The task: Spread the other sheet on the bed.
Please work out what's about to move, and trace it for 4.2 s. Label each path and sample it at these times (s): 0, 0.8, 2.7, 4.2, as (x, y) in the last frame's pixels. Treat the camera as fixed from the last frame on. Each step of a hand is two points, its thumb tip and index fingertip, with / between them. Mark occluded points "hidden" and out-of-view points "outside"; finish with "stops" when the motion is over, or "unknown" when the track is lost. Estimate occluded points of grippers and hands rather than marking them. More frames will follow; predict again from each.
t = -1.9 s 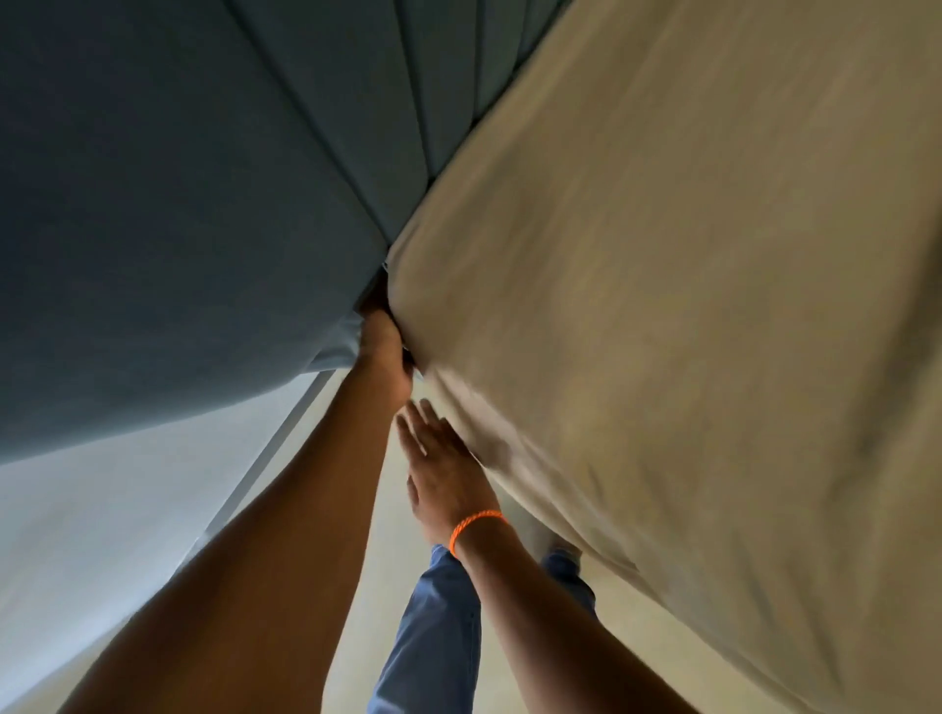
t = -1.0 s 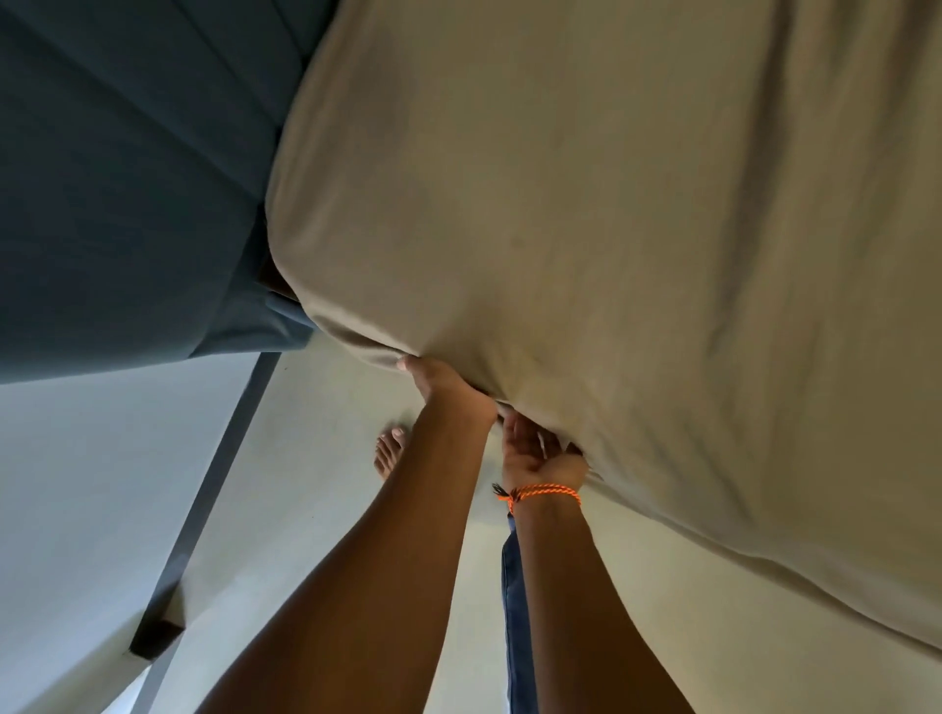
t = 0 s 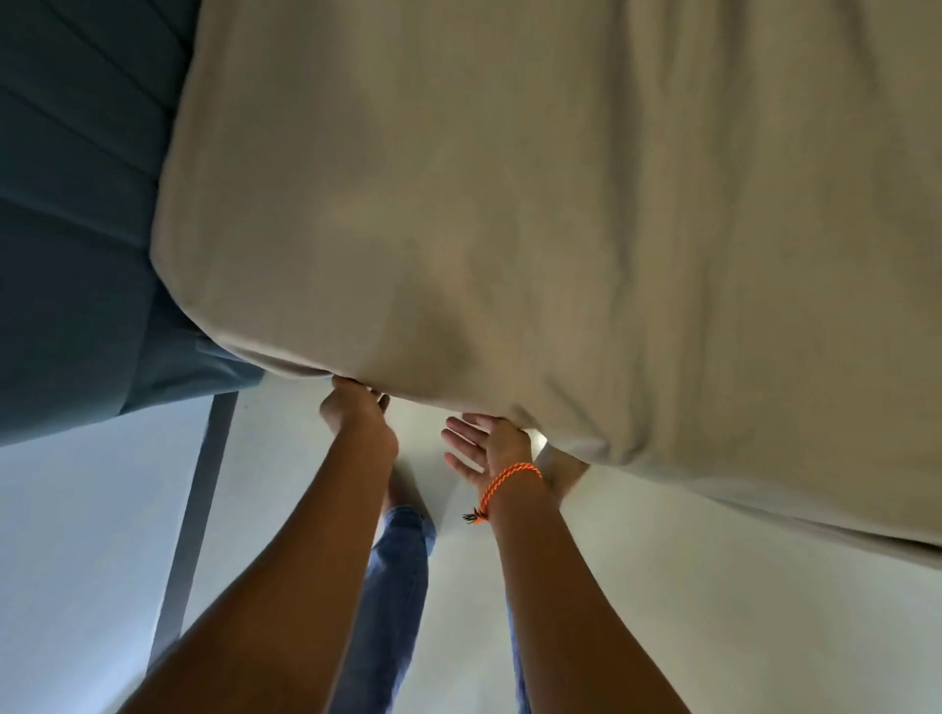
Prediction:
beige bed sheet: (559, 221) (760, 253) (898, 279) outside
left hand: (349, 371)/(369, 372) (656, 447)/(649, 427) (770, 496)/(762, 480) outside
right hand: (488, 435)/(460, 425) (839, 515)/(834, 493) (924, 538)/(895, 529) outside

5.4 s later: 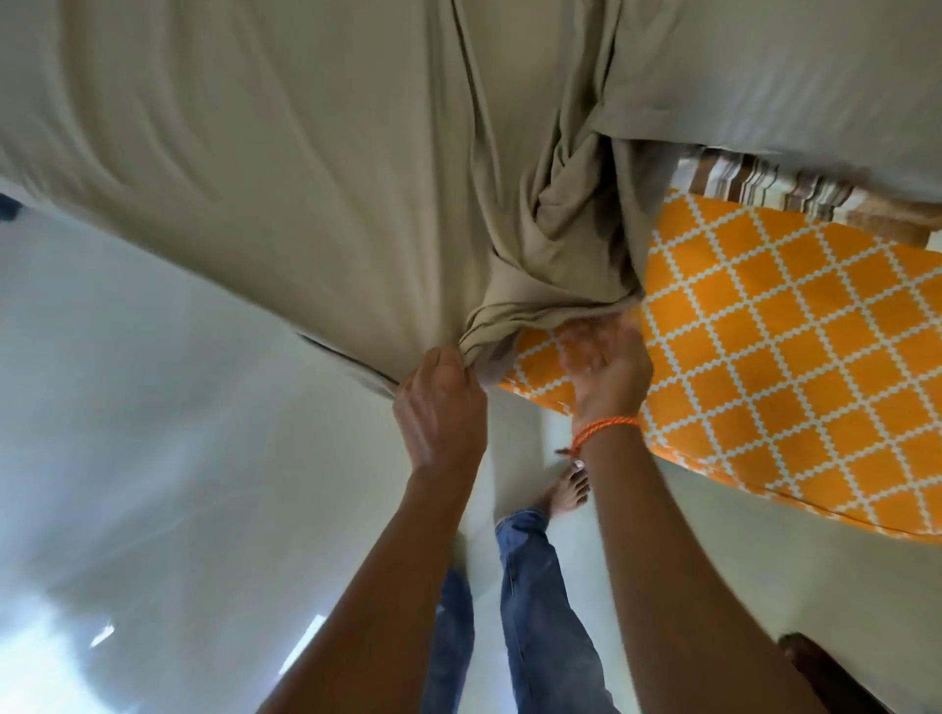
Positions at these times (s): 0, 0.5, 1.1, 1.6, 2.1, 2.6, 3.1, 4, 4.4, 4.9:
beige bed sheet: (339, 162) (264, 185) (302, 198) (343, 204) (325, 273) (366, 237) (426, 183) (415, 154) (460, 161) (511, 185)
left hand: (461, 372)/(462, 382) (437, 345)/(442, 367) (465, 416)/(453, 388) (423, 435)/(412, 402) (415, 534)/(416, 513) (584, 431)/(567, 398) (595, 296)/(573, 268) (526, 248)/(529, 250) (528, 252)/(527, 258) (621, 320)/(603, 317)

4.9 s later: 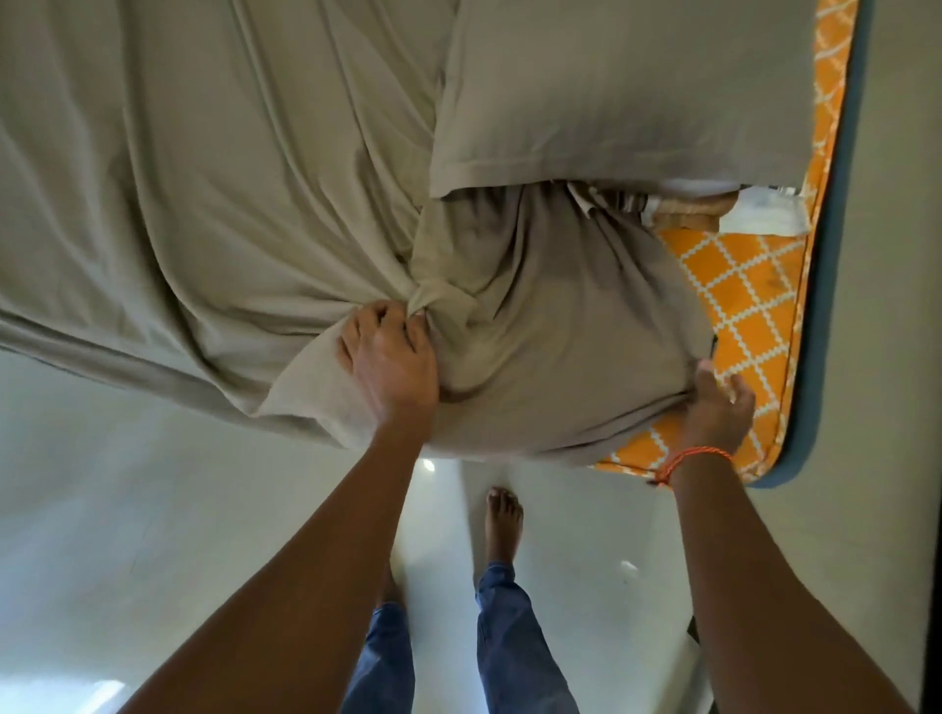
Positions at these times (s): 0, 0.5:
left hand: (411, 318)/(405, 318) (457, 403)/(428, 369)
right hand: (703, 364)/(726, 370) (599, 415)/(595, 409)

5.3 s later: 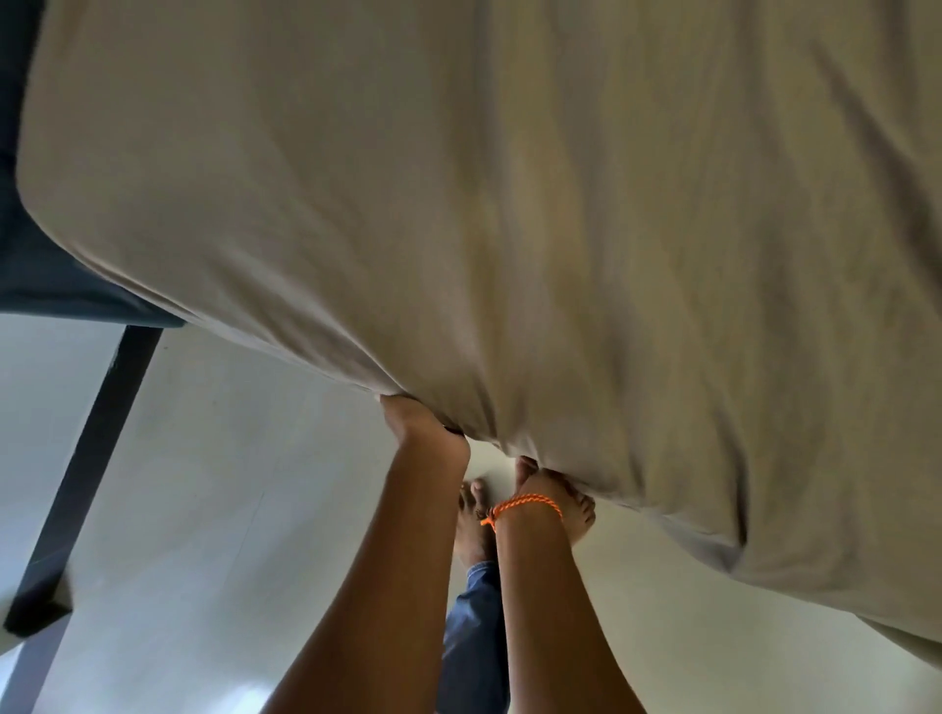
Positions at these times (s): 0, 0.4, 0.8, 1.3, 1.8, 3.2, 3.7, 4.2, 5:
beige bed sheet: hidden hidden (503, 233) (645, 22) outside (354, 41) outside outside outside

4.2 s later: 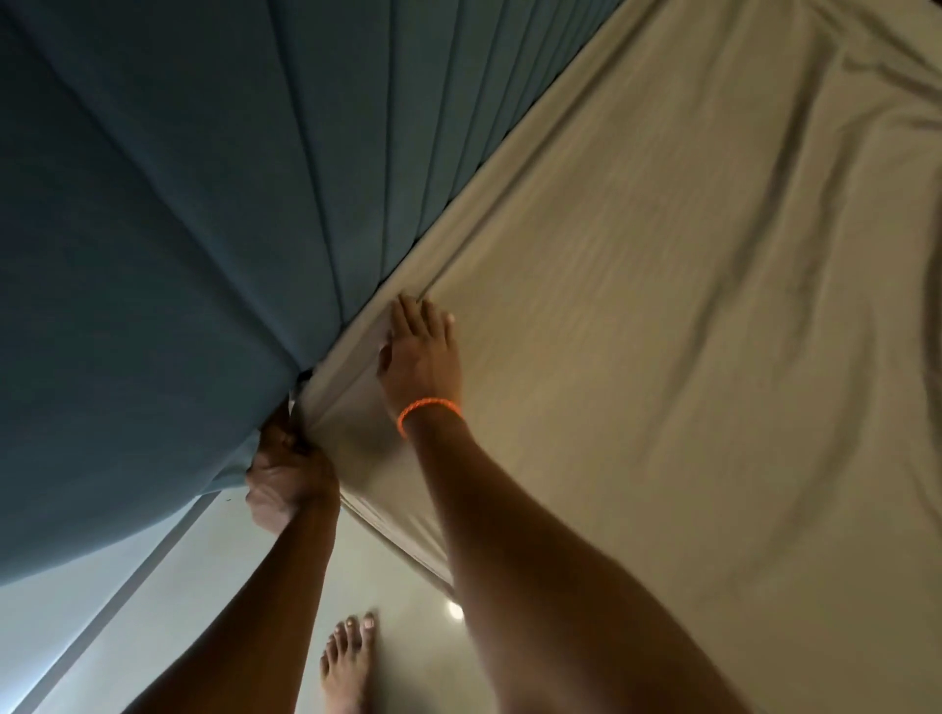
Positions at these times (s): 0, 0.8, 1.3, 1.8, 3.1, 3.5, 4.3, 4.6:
beige bed sheet: (677, 353) (620, 308) (736, 173) (717, 132) (766, 241) (816, 341) outside outside
left hand: (293, 443)/(298, 436) (293, 448)/(294, 444) (526, 208)/(514, 178) (522, 152)/(508, 168) (535, 171)/(536, 143) (606, 317)/(598, 281) outside outside
right hand: (392, 344)/(404, 297) (395, 300)/(389, 282) (544, 183)/(543, 162) (514, 130)/(511, 128) (566, 198)/(582, 169) (621, 343)/(634, 311) outside outside

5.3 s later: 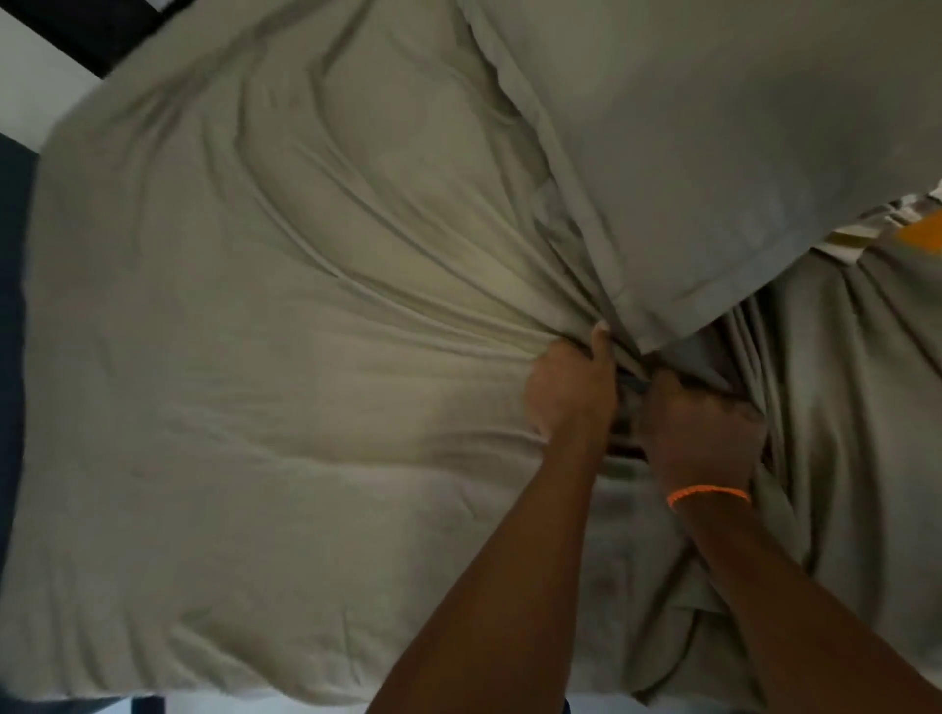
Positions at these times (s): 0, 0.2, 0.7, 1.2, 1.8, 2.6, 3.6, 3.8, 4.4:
beige bed sheet: (339, 397) (380, 377) (371, 366) (365, 386) (296, 332) (296, 332) (296, 332) (296, 332) outside
left hand: (601, 313)/(583, 364) (660, 345)/(651, 355) unknown
right hand: (658, 391)/(670, 405) (735, 397)/(745, 393) (764, 393)/(778, 371) (733, 381)/(752, 353) outside outside outside outside outside

